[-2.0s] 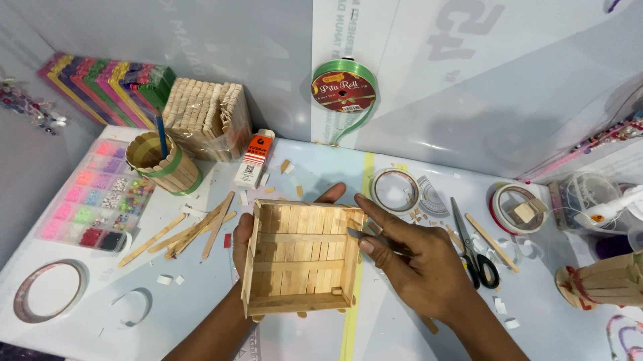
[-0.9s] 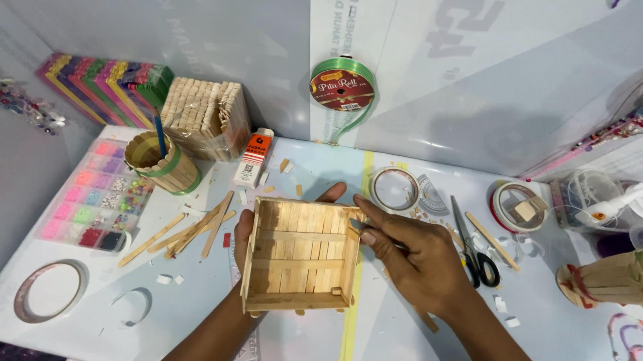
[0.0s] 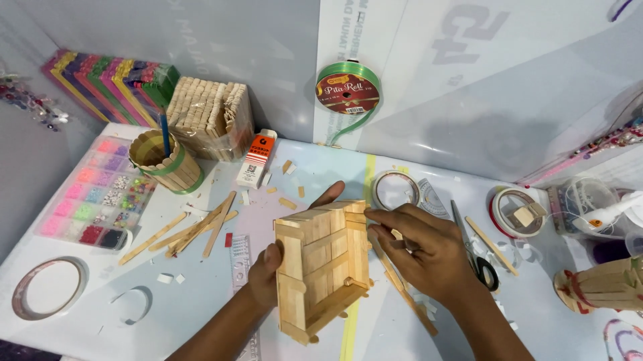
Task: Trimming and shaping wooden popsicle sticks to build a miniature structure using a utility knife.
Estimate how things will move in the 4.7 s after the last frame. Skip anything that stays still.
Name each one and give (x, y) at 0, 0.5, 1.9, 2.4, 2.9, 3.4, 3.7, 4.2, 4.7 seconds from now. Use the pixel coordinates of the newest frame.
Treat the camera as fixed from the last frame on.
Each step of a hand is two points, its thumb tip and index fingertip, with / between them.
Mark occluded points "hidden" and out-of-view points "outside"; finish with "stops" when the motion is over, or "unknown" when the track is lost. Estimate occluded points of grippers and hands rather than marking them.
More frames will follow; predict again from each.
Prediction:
square popsicle-stick box: (321, 265) (318, 265) (342, 271) (342, 271) (343, 273) (319, 249) (304, 243) (317, 241) (317, 245)
clear and yellow utility knife: (402, 239) (401, 240) (411, 227) (410, 225) (409, 227) (412, 226) (416, 225) (422, 224) hidden
left hand: (275, 251)/(337, 200) (272, 240)/(339, 201) (309, 282)/(349, 193) (306, 278)/(350, 195) (310, 287)/(355, 195) (285, 274)/(339, 191) (281, 254)/(342, 181) (274, 252)/(344, 185) (267, 238)/(346, 182)
right hand: (375, 231)/(369, 211) (372, 231)/(368, 215) (374, 218)/(377, 234) (372, 218)/(376, 234) (367, 220)/(378, 233) (379, 217)/(374, 202) (415, 217)/(388, 191) (384, 231)/(379, 207) (410, 221)/(383, 193)

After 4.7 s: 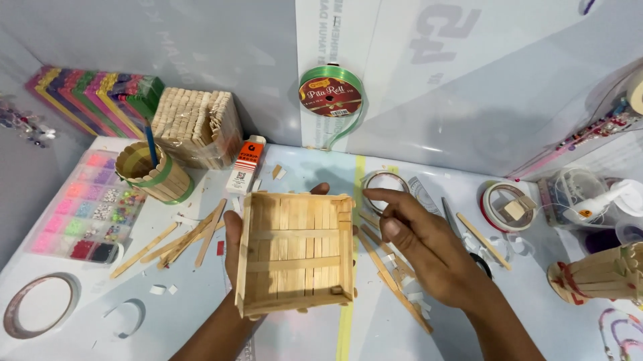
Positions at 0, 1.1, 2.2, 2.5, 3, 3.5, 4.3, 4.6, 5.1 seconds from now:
square popsicle-stick box: (297, 252) (298, 266) (297, 263) stops
left hand: (244, 248)/(327, 186) (224, 245)/(319, 190) (223, 238)/(319, 190) (223, 236)/(320, 187) (228, 227)/(319, 185) (245, 203)/(297, 181) (227, 231)/(321, 187) stops
right hand: (390, 223)/(365, 196) (361, 236)/(353, 209) (357, 233)/(355, 193) (357, 232)/(355, 194) (360, 233)/(354, 192) (361, 233)/(355, 193) (356, 228)/(354, 192) (356, 227)/(354, 191) (359, 233)/(352, 194)

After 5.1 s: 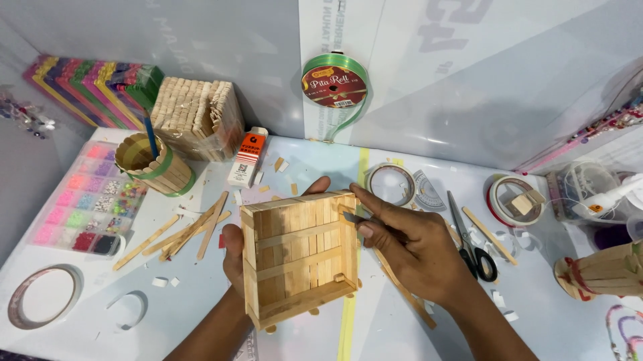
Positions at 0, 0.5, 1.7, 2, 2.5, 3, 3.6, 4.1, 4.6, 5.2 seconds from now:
square popsicle-stick box: (300, 256) (301, 255) (327, 267) (333, 268) (341, 270) (343, 270) (338, 269) (315, 257) (302, 260) (302, 238)
clear and yellow utility knife: (382, 230) (382, 230) (399, 216) (398, 215) (395, 215) (393, 218) (399, 219) (366, 232) (371, 224) (380, 258)
left hand: (230, 227)/(326, 182) (229, 226)/(325, 181) (275, 287)/(332, 193) (286, 280)/(336, 195) (302, 278)/(340, 197) (309, 281)/(343, 199) (289, 272)/(340, 199) (319, 243)/(308, 214) (344, 272)/(326, 272) (345, 254)/(347, 238)
right hand: (366, 229)/(359, 189) (365, 225)/(360, 186) (365, 211)/(360, 215) (363, 211)/(362, 220) (360, 215)/(365, 221) (359, 218)/(364, 229) (364, 212)/(362, 217) (350, 231)/(363, 243) (351, 223)/(356, 217) (364, 253)/(362, 248)

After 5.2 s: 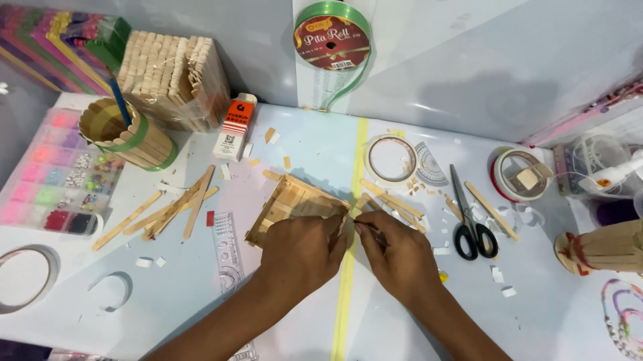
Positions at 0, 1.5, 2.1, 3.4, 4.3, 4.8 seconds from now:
clear and yellow utility knife: (380, 237) (380, 243) (378, 243) stops
left hand: (342, 232)/(345, 215) (346, 222)/(335, 244) stops

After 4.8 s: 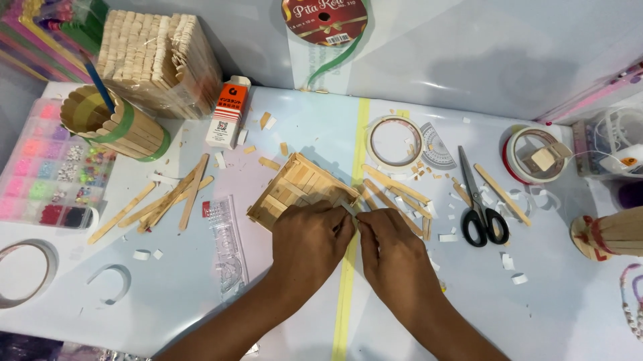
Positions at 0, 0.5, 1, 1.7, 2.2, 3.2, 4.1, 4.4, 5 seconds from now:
clear and yellow utility knife: (378, 238) (378, 234) (377, 233) (376, 239) (377, 236) (363, 223) (434, 211) (420, 221) (389, 224)
left hand: (342, 214)/(332, 238) (344, 214)/(334, 236) (345, 218)/(335, 239) (339, 215)/(331, 239) (345, 213)/(335, 236) (360, 226)/(354, 217) (388, 287)/(383, 285) (371, 242)/(388, 241) (359, 180)/(353, 190)
right hand: (365, 228)/(361, 221) (363, 225)/(358, 223) (361, 225)/(356, 226) (367, 234)/(361, 220) (365, 229)/(359, 215) (372, 234)/(364, 225) (439, 209)/(423, 188) (416, 218)/(396, 200) (398, 238)/(381, 199)

